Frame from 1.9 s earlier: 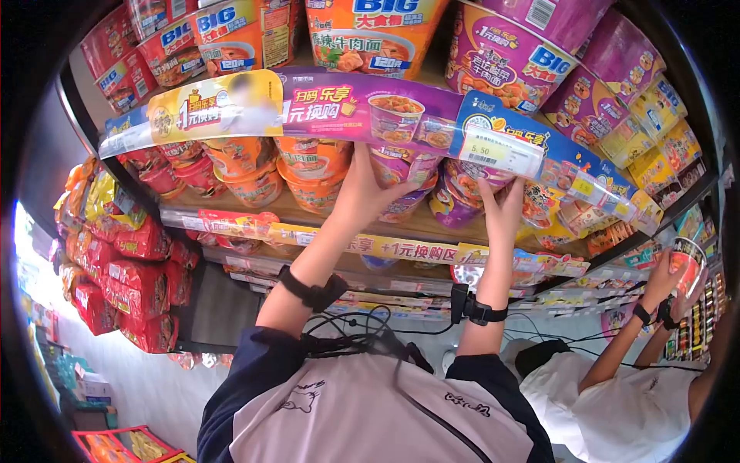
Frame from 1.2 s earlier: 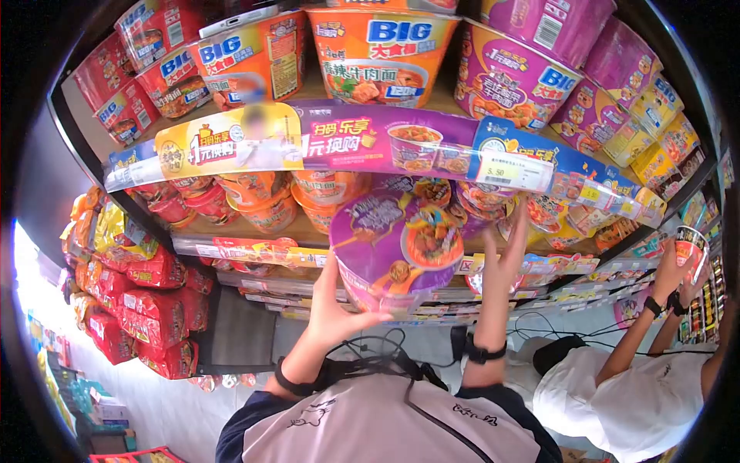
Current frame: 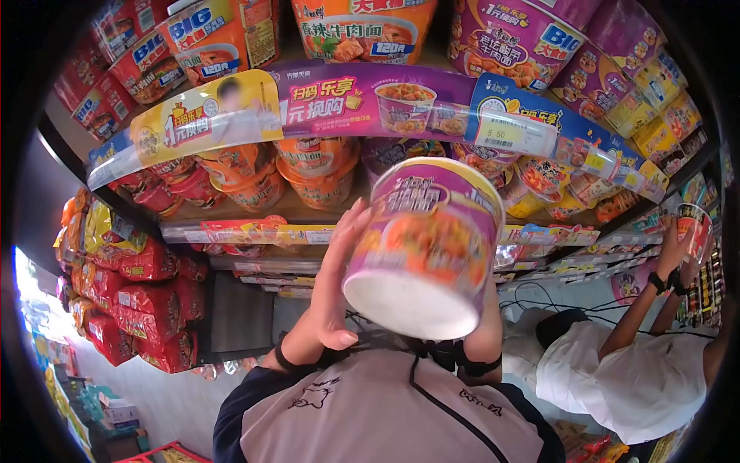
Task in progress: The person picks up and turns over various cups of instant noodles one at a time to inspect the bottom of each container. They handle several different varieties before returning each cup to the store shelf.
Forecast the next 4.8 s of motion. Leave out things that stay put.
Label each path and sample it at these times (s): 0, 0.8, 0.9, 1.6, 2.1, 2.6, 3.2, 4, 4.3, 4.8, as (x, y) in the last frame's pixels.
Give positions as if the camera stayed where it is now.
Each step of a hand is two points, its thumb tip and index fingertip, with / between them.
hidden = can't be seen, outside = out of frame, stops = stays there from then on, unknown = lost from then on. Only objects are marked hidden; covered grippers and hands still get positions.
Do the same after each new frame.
purple instant noodle cup: (424, 247) (414, 173) (412, 166) (404, 161) (404, 155) stops
orange instant noodle cup: (314, 156) (314, 156) (314, 156) (315, 158) (301, 198) (364, 265) (414, 264) (327, 286) (298, 268) (291, 163)
left hand: (353, 351)/(354, 217) (414, 213)/(359, 148) (411, 192)/(365, 136) (335, 159)/(276, 125) (325, 261)/(255, 203) (334, 340)/(286, 227) (315, 380)/(322, 240) (234, 337)/(263, 246) (278, 319)/(280, 238) (311, 184)/(262, 140)
right hand: (438, 276)/(438, 244) (425, 205)/(463, 157) (413, 189)/(453, 137) (411, 167)/(443, 134) (411, 168)/(444, 139) (403, 309)/(405, 237) (457, 279)/(433, 251) (364, 318)/(377, 255) (331, 297)/(352, 230) (369, 208)/(394, 180)

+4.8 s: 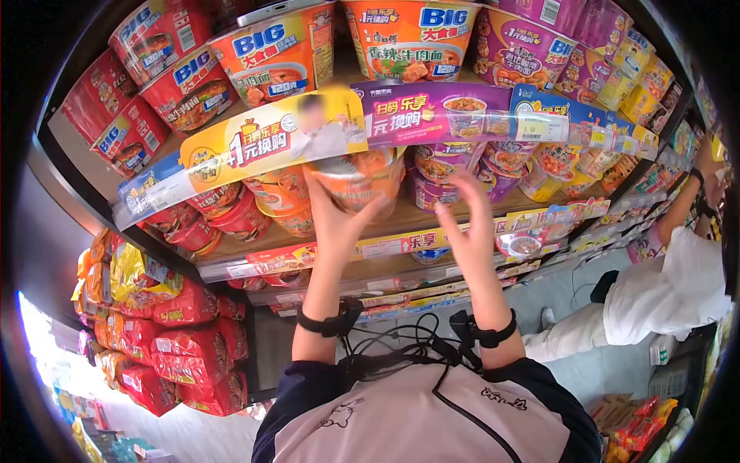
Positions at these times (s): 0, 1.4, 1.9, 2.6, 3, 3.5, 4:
purple instant noodle cup: (446, 160) (448, 259) (456, 254) (455, 210) (460, 177) (450, 164) (447, 160)
orange instant noodle cup: (356, 177) (372, 169) stops
left hand: (374, 196)/(320, 160) (455, 315)/(401, 220) (462, 304)/(395, 235) (458, 262)/(412, 187) (458, 195)/(404, 145) (457, 202)/(424, 163) (457, 205)/(421, 165)
right hand: (437, 207)/(454, 180) (500, 237)/(481, 246) (487, 273)/(477, 215) (505, 228)/(507, 185) (468, 208)/(496, 137) (449, 171)/(477, 130) (449, 178)/(476, 147)

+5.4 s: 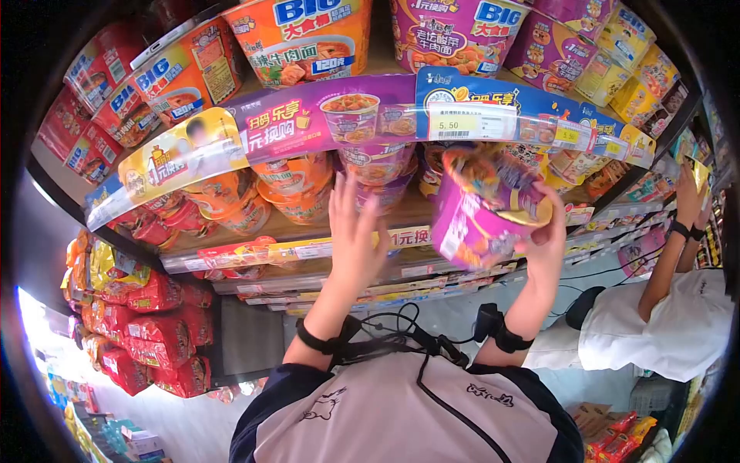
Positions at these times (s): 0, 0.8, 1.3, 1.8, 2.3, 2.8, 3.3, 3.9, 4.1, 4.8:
purple instant noodle cup: (376, 163) (376, 163) (376, 163) (378, 161) (378, 176) (399, 254) (420, 263) (431, 270) (425, 265) (390, 211)
purple instant noodle cup: (488, 211) (456, 253) (500, 199) (466, 159) stops
left hand: (379, 217)/(368, 184) (436, 305)/(404, 202) (405, 219)/(397, 170) (400, 167)/(346, 129) (403, 202)/(323, 152) (388, 329)/(294, 223) (339, 384)/(304, 228) (378, 344)/(354, 235) (366, 339)/(344, 237) (396, 275)/(332, 193)
right hand: (509, 241)/(535, 183) (517, 252)/(483, 221) (501, 241)/(519, 197) (458, 161)/(499, 128) (450, 157)/(496, 129) (441, 305)/(453, 221) (451, 276)/(433, 253) (451, 289)/(433, 258) (461, 289)/(447, 258) (430, 241)/(458, 197)

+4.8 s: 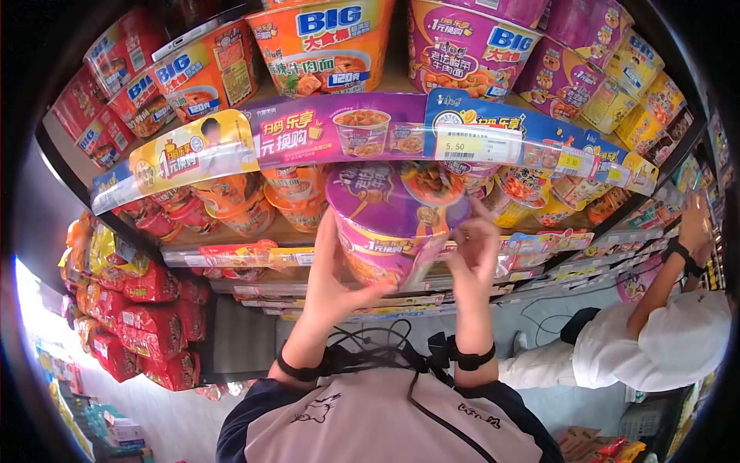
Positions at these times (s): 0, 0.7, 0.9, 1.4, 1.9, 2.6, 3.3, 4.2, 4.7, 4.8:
purple instant noodle cup: (393, 226) (387, 180) (383, 179) (384, 183) (388, 175) stops
purple instant noodle cup: (472, 177) (472, 177) (472, 177) (472, 177) (474, 183) (461, 257) (475, 274) (468, 178) stops
left hand: (394, 288)/(337, 203) (392, 201)/(341, 156) (389, 201)/(340, 161) (391, 199)/(355, 167) (390, 203)/(385, 178) (430, 283)/(427, 241) (441, 313)/(427, 253) (393, 184)/(383, 154) (399, 182)/(386, 151) (397, 194)/(379, 156)
right hand: (430, 257)/(459, 216) (393, 191)/(433, 156) (390, 189)/(432, 158) (459, 195)/(488, 175) (466, 190)/(514, 159) (509, 264)/(500, 239) (523, 305)/(495, 255) (460, 183)/(502, 150) (456, 181)/(503, 152) (456, 182)/(507, 157)

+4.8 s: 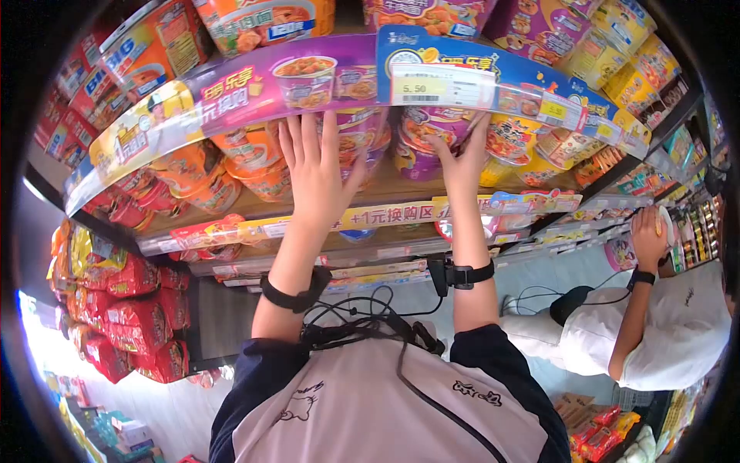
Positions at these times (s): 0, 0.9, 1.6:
orange instant noodle cup: (250, 146) (244, 201) (341, 239)
left hand: (360, 151)/(334, 110) (270, 269)/(199, 213) (270, 390)/(198, 244)
right hand: (427, 137)/(484, 109) (411, 166)/(473, 133) (360, 247)/(354, 209)

